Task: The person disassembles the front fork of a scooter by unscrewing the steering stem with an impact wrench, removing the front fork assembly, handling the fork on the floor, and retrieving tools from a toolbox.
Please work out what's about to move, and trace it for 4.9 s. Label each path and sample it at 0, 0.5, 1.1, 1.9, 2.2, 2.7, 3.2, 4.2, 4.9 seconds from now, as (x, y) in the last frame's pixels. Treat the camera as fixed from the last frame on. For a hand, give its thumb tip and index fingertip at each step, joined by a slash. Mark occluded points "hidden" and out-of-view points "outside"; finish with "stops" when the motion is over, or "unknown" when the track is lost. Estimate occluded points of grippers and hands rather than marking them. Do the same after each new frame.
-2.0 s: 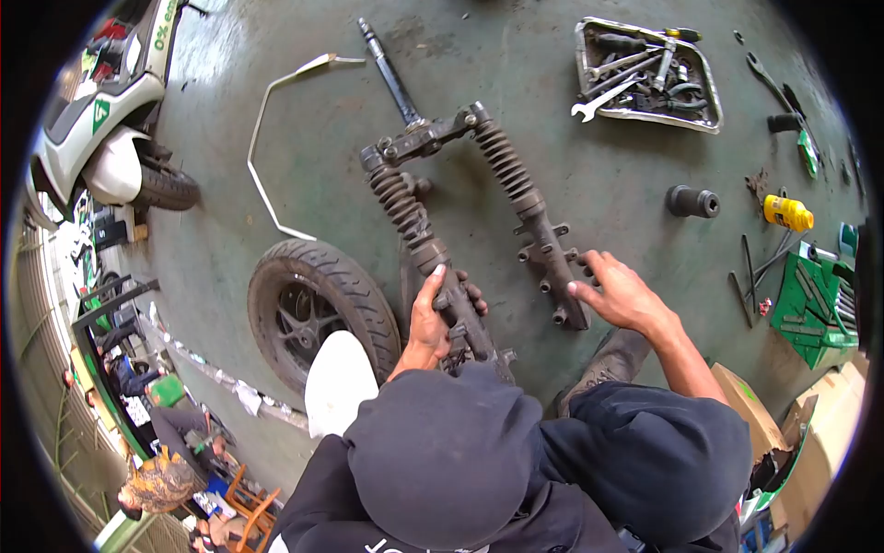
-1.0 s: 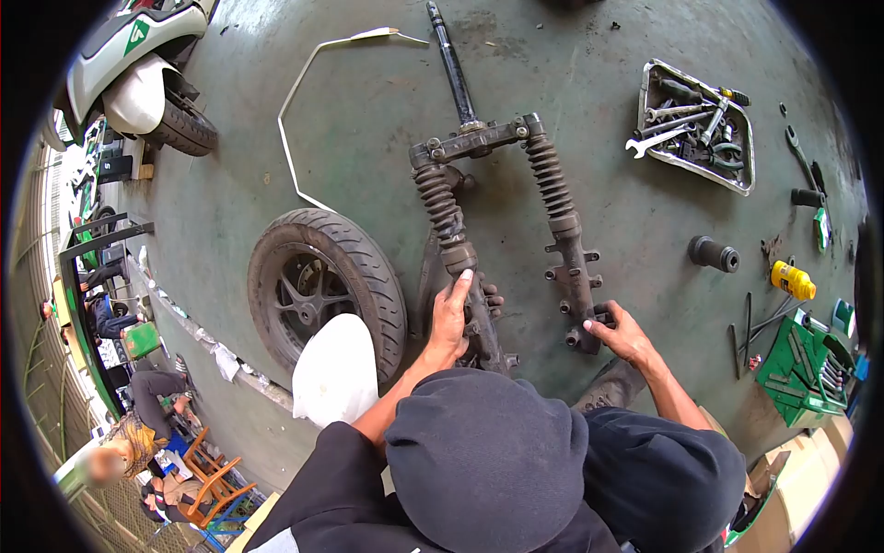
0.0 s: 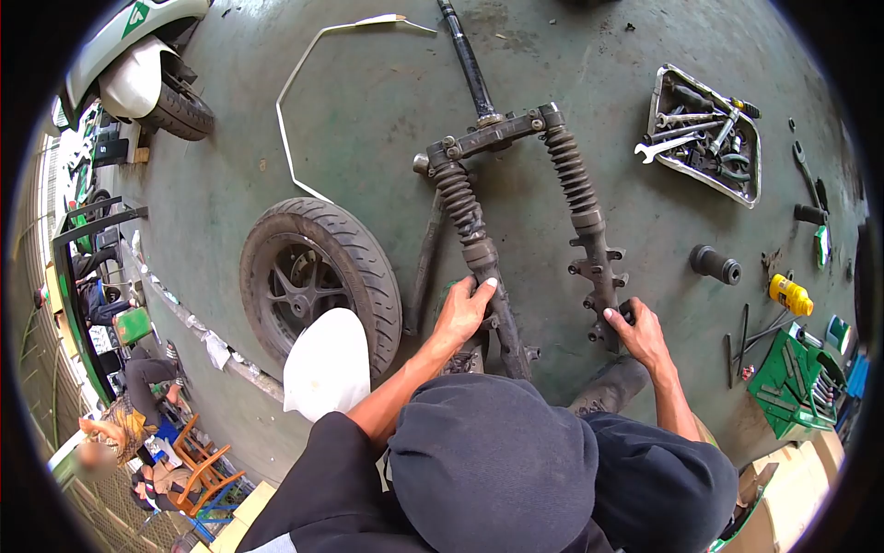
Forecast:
scooter front fork assembly: (508, 187) (510, 187) (524, 182) (526, 185) (524, 188) (524, 189) (524, 188) (525, 187) (520, 172)
left hand: (492, 280)/(489, 294) (494, 280)/(488, 291) (503, 285)/(492, 278) (493, 284)/(487, 279) (493, 285)/(491, 273) (493, 286)/(490, 274) (494, 283)/(491, 271) (497, 286)/(494, 281) (498, 296)/(473, 301)
right hand: (608, 313)/(631, 321) (610, 313)/(633, 320) (652, 239)/(665, 231) (575, 231)/(587, 233) (581, 213)/(600, 205) (590, 201)/(605, 188) (579, 198)/(601, 194) (661, 258)/(677, 263) (673, 237)/(689, 216)

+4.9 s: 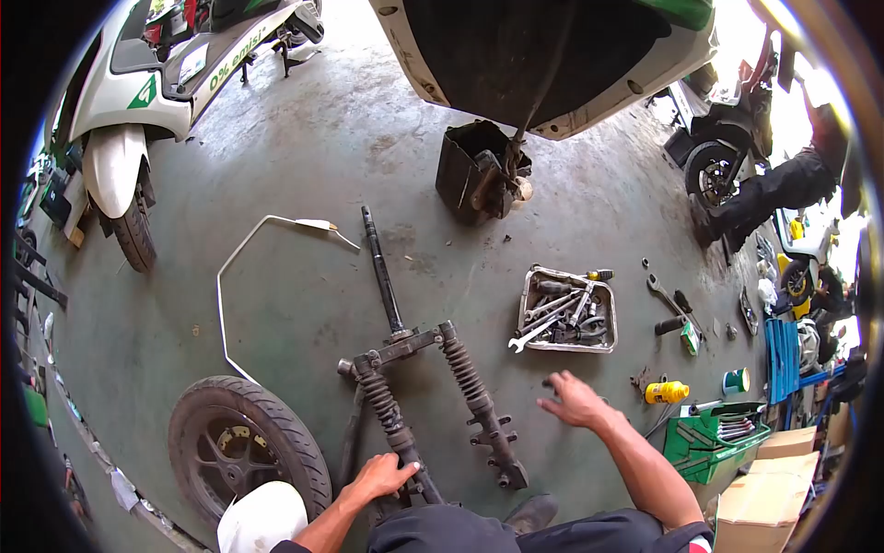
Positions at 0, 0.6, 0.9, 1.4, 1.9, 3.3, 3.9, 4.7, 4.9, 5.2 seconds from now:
left hand: (417, 467)/(395, 473) (428, 132)/(434, 128) (371, 52)/(351, 24) (405, 7)/outside (453, 170)/(449, 156) (434, 324)/(432, 314) (471, 365)/(468, 347) (446, 491)/(438, 486) (429, 499)/(424, 502) (432, 489)/(431, 499)
right hand: (542, 400)/(553, 382) (683, 6)/outside (609, 11)/outside outside (639, 3)/outside (637, 3)/outside (616, 35)/outside (514, 486)/(527, 466) stops

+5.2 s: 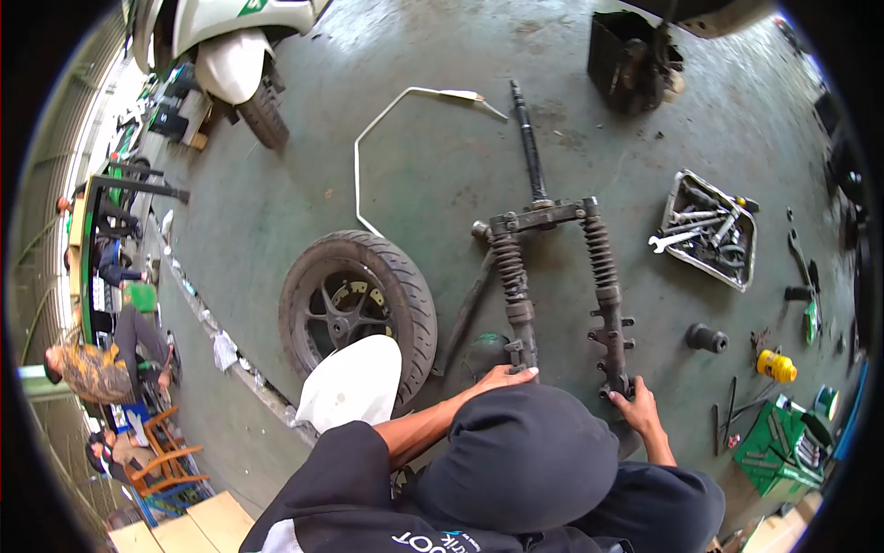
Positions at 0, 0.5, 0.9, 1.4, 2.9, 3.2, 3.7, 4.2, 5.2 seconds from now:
scooter front fork assembly: (550, 252) (539, 197) (471, 118) (436, 76) stops
black-handled hammer: (470, 297) (470, 297) (470, 297) (470, 297) (555, 343) (550, 330) (539, 343) (543, 287) (545, 258)
yellow plastic bottle: (776, 366) (776, 366) (776, 366) (776, 366) (776, 366) (776, 366) (776, 366) (775, 365) (620, 510)
left hand: (534, 374)/(529, 386) (506, 300)/(512, 311) (428, 165)/(425, 186) (446, 240)/(433, 233) (617, 356)/(630, 333) (582, 374)/(600, 348) (572, 361)/(577, 343) (584, 313)/(585, 294) (573, 277)/(585, 260)
right hand: (613, 396)/(630, 385) (622, 342)/(639, 341) (580, 283)/(583, 264) (612, 303)/(622, 295) (587, 403)/(592, 395) (614, 392)/(617, 378) (697, 362)/(703, 353) (786, 372)/(791, 387) (650, 531)/(654, 537)

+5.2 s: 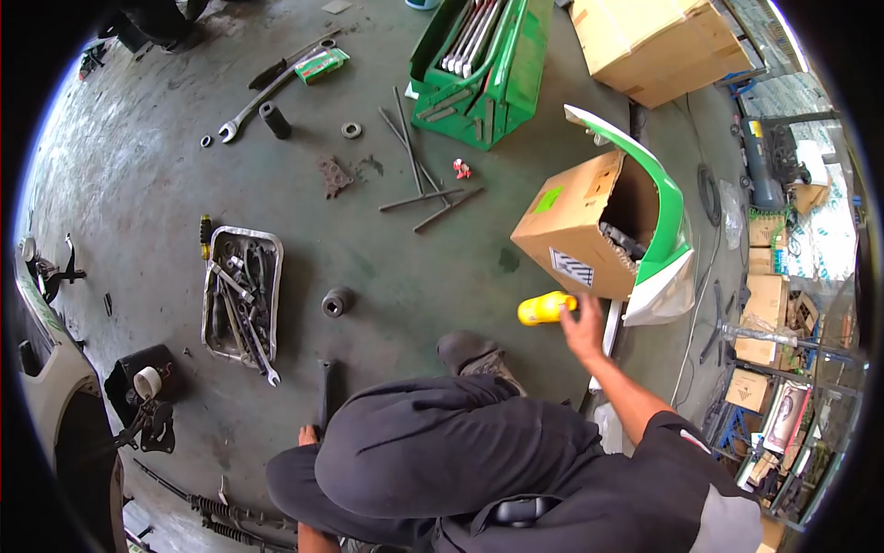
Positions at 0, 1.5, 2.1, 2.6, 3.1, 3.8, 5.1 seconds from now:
black-handled hammer: (325, 408) (334, 412) (328, 430) (330, 420) (297, 426) hidden hidden
yellow plastic bottle: (547, 308) (483, 181) (529, 130) stops
large black impact socket: (337, 301) (337, 301) (337, 301) (337, 301) (337, 301) (334, 286) (265, 173)
metal bearing ring: (351, 130) (351, 130) (351, 130) (351, 130) (351, 130) (351, 130) (332, 94)
left hand: (326, 433)/(310, 422) (337, 448)/(318, 439) (352, 472)/(330, 467) (338, 433)/(312, 426) (302, 413)/(285, 414) (336, 274)/(312, 260) (333, 105)/(329, 88)
right hand: (564, 305)/(575, 292) (501, 183)/(517, 186) (530, 117)/(547, 113) (529, 117)/(548, 113) (374, 75)/(372, 58) (466, 35)/(481, 13) (482, 35)/(477, 12)

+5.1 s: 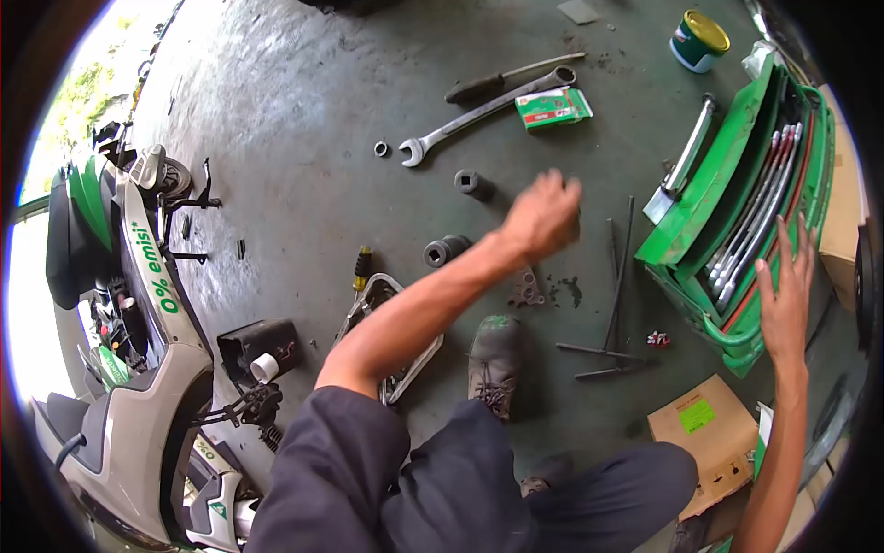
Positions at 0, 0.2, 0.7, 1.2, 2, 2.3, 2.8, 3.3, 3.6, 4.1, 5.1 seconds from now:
yellow plastic bottle: (739, 299) (739, 299) (739, 299) (739, 299) (739, 299) (739, 299) (739, 299) (739, 299) (739, 299) (729, 300) (773, 341)
metal bearing ring: (559, 187) (408, 115) hidden hidden hidden hidden hidden hidden hidden hidden hidden
green metal toolbox: (746, 214) (746, 214) (746, 214) (746, 214) (746, 214) (746, 214) (749, 211) (754, 223) (761, 225) (762, 225) (752, 220)
left hand: (557, 215)/(559, 187) (426, 127)/(406, 111) (393, 148)/(374, 140) (400, 186)/(387, 180) (363, 481)/(356, 475) (345, 478)/(342, 477) (653, 364)/(657, 324) (749, 346)/(740, 304) (760, 359)/(758, 281) (755, 354)/(784, 304) (757, 342)/(778, 301)
right hand: (769, 261)/(783, 218) (767, 258)/(780, 216) (764, 257)/(774, 215) (772, 253)/(777, 220) (772, 240)/(782, 220) (772, 259)/(777, 236) (799, 265)/(812, 250) (798, 322)/(807, 297) (800, 319)/(825, 288) (763, 347)/(771, 310) (796, 367)/(804, 359)

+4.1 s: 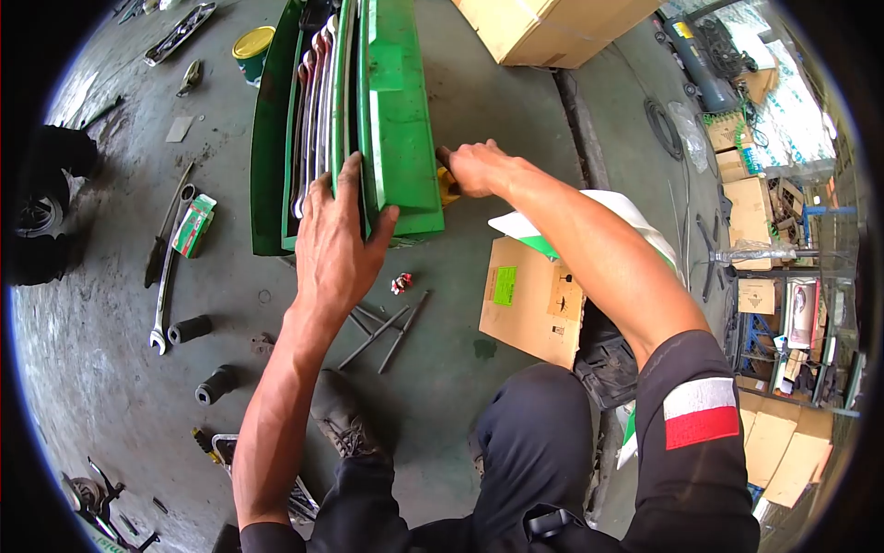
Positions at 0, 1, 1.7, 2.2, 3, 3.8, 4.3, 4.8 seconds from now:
yellow plastic bottle: (446, 185) (524, 159) stops
green metal toolbox: (348, 124) (344, 133) (334, 142) (353, 142) (334, 135) (328, 135) (318, 146) (356, 127)
large black-handled screwdriver: hidden hidden hidden hidden hidden hidden (277, 208) (172, 229)
left hand: (387, 212)/(351, 155) (372, 206)/(349, 161) (211, 232)/(211, 195) (205, 231)/(203, 195) (368, 165)/(350, 149) (355, 170)/(337, 154) (293, 249)/(287, 252) (217, 283)/(211, 278)
right hand: (467, 183)/(444, 153) (544, 149)/(547, 135) (378, 127)/(370, 69) (467, 126)/(456, 86) (451, 125)/(451, 97) (450, 120)/(437, 91) (367, 122)/(362, 85) (367, 103)/(351, 83)

